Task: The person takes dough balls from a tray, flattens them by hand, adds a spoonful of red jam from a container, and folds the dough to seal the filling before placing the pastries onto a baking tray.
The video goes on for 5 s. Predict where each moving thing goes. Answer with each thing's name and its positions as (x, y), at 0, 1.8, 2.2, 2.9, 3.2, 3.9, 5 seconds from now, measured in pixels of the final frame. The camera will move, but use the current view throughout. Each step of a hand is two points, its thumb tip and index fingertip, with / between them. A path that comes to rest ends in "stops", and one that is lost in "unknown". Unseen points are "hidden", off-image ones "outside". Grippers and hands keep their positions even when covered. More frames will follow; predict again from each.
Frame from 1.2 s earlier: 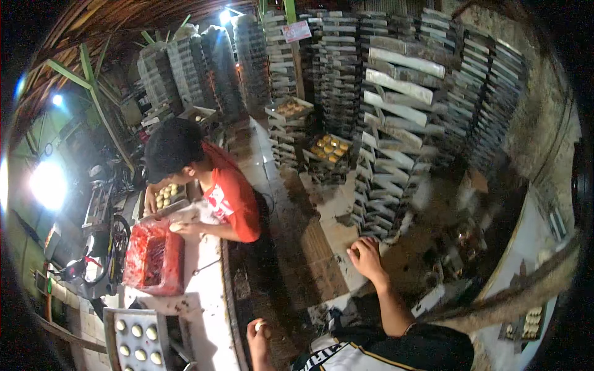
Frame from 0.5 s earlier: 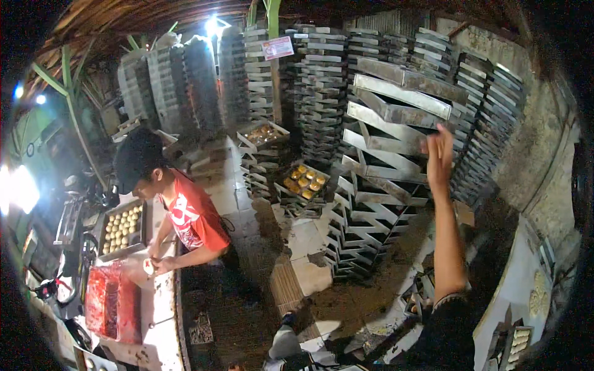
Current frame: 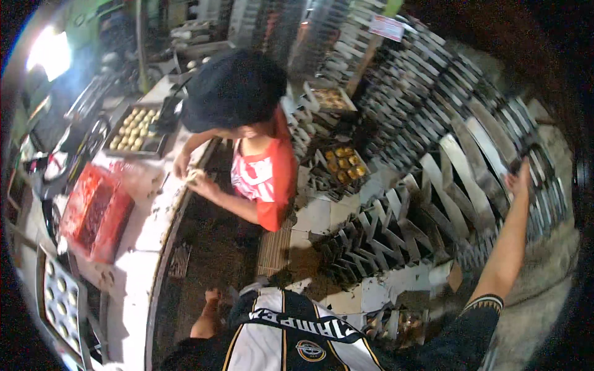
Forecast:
metal baking tray with dark round marks: (496, 139) hidden (55, 313) stops
metal spoon: hidden hidden hidden (144, 253) (131, 255) (108, 227) (79, 251)
dough ball: hidden hidden hidden hidden (145, 370) (113, 333) (87, 270)
left hand: (223, 284)/(220, 286) outside outside outside (141, 366)/(140, 364) (109, 327)/(112, 326) (77, 268)/(87, 260)
right hand: (525, 152)/(514, 165) (122, 329)/(124, 328) (88, 330)/(80, 307) (149, 261)/(148, 248) (137, 254)/(135, 252) (106, 222)/(110, 222) (92, 243)/(80, 241)

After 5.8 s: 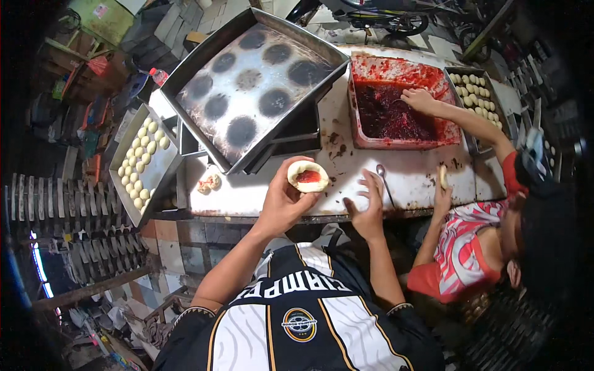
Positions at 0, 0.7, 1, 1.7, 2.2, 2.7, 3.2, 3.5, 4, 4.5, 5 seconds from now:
metal spoon: (385, 184) (385, 184) (385, 184) (385, 184) (385, 184) (385, 184) (385, 184) (385, 184) (391, 180) (403, 129) (400, 139)
dough ball: (307, 176) (190, 240) (193, 233) (293, 206) (277, 190) (240, 151) (235, 130) stops
dough ball: hidden (153, 193) (153, 193) (153, 193) (160, 193) (137, 199) (180, 218) (249, 232) (304, 205) (310, 194) (311, 177)
left hand: (317, 190)/(311, 158) (187, 230)/(206, 213) (201, 242)/(208, 221) (190, 221)/(207, 220) (162, 195)/(165, 189) (137, 199)/(137, 192) (191, 219)/(194, 213) (260, 238)/(265, 226) (311, 210)/(312, 200) (317, 199)/(316, 189) (320, 179)/(316, 172)
right hand: (342, 195)/(363, 169) (193, 258)/(181, 253) (195, 238)/(193, 225) (282, 207)/(281, 201) (294, 189)/(297, 183) (237, 139)/(236, 135) (233, 133)/(239, 116) (250, 213)/(256, 205) (393, 191)/(395, 190) (410, 128)/(412, 133) (416, 135)/(408, 136)

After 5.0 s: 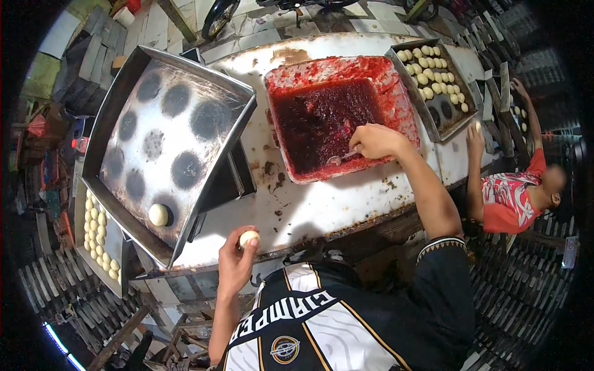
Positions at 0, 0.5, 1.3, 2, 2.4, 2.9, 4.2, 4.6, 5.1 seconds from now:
metal spoon: (343, 157) (312, 153) (333, 199) (327, 215) stops
dough ball: (249, 239) (326, 203) (258, 222) (187, 339) (169, 327) (249, 245) (188, 272) (130, 184) (130, 184)
dough ball: (111, 213) (111, 213) (111, 213) (111, 213) (111, 213) (111, 213) (116, 206) (130, 281) (208, 307)
left hand: (258, 238)/(254, 228) (339, 195)/(340, 189) (227, 212)/(261, 199) (187, 335)/(191, 318) (175, 331)/(176, 309) (190, 287)/(206, 274) (115, 203)/(114, 205) (125, 276)/(124, 267) (221, 307)/(222, 297)
right hand: (363, 147)/(354, 147) (335, 171)/(333, 156) (343, 214)/(338, 202) (208, 334)/(209, 332) (185, 327)/(175, 324) (239, 245)/(238, 235) (182, 256)/(184, 255) (140, 164)/(117, 155) (197, 289)/(193, 282)

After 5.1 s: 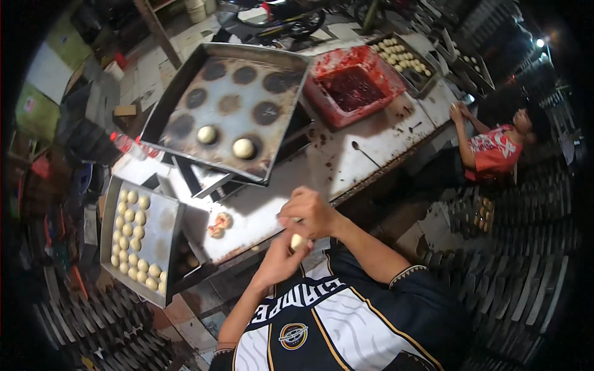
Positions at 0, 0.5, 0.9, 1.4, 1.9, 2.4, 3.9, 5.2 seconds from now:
metal spoon: (366, 155) (357, 157) (366, 100) (359, 108) (356, 114) (351, 83) (368, 153) (368, 153)
dough ball: (298, 242) (333, 175) (325, 162) (321, 163) (322, 163) (365, 119) (311, 222) (278, 208)
left hand: (308, 245)/(305, 237) (338, 181)/(333, 175) (327, 167)/(320, 164) (323, 166)/(317, 166) (322, 164)/(316, 162) (368, 112)/(366, 109) (292, 230)/(305, 204) (251, 265)/(265, 255)
right hand: (286, 219)/(280, 213) (364, 165)/(366, 161) (379, 99)/(375, 99) (366, 103)/(364, 107) (366, 105)/(360, 109) (367, 94)/(363, 85) (334, 216)/(339, 200) (274, 211)/(271, 204)

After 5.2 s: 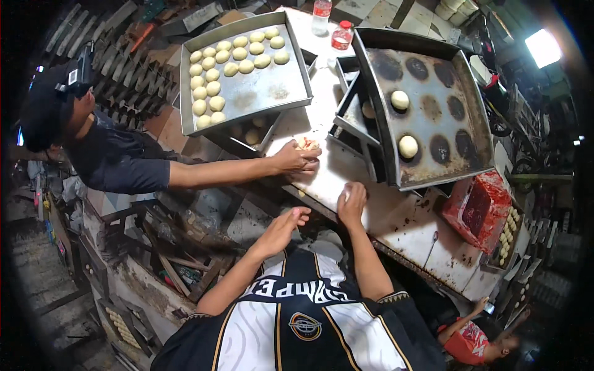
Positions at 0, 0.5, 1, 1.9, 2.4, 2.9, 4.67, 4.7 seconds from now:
metal spoon: (432, 248) (432, 248) (432, 248) (432, 248) (428, 243) (468, 232) (433, 128) (435, 128)
dough ball: (349, 193) (350, 206) (351, 222) (435, 109) stops
dough ball: hidden hidden (214, 92) (315, 197) (389, 241) (400, 237) (329, 215) (328, 214)
left hand: (296, 206)/(307, 210) (238, 120)/(246, 114) (223, 101)/(217, 94) (326, 206)/(334, 195) (395, 250)/(400, 239) (404, 243)/(404, 233) (341, 224)/(343, 211) (337, 222)/(340, 208)
right hand: (345, 190)/(349, 184) (370, 204)/(367, 204) (350, 210)/(351, 209) (459, 201)/(471, 186) (423, 252)/(433, 254) (470, 250)/(474, 244) (450, 145)/(451, 141) (450, 144)/(452, 141)

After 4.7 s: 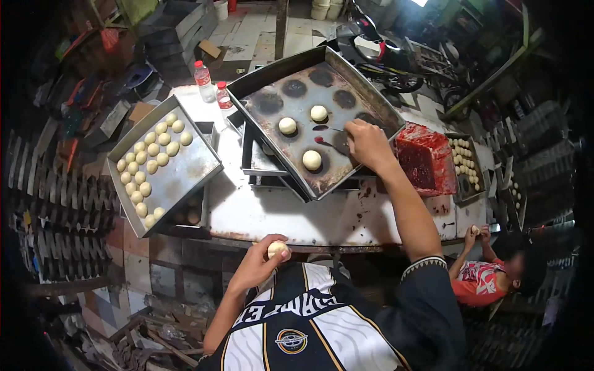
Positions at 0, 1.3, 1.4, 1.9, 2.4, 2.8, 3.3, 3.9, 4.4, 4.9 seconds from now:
metal spoon: (329, 129) (418, 182) (416, 181) (422, 186) (428, 167) (401, 210) (386, 233) stops
dough ball: (278, 249) (373, 213) (371, 213) (383, 201) (425, 198) (391, 195) (392, 214) (365, 229) (314, 233) hidden
left hand: (287, 252)/(285, 240) (380, 213)/(374, 204) (378, 213)/(373, 207) (390, 202)/(383, 193) (428, 190)/(425, 193) (380, 173)/(391, 187) (397, 222)/(395, 204) (367, 224)/(371, 211) (284, 247)/(285, 240) (158, 189)/(160, 185)
right hand: (349, 133)/(349, 130) (428, 180)/(426, 183) (425, 181)/(423, 183) (435, 185)/(429, 183) (438, 183)/(440, 173) (412, 219)/(413, 210) (393, 233)/(399, 208) (362, 245)/(375, 232) (311, 234)/(314, 223) (309, 220)/(310, 219)

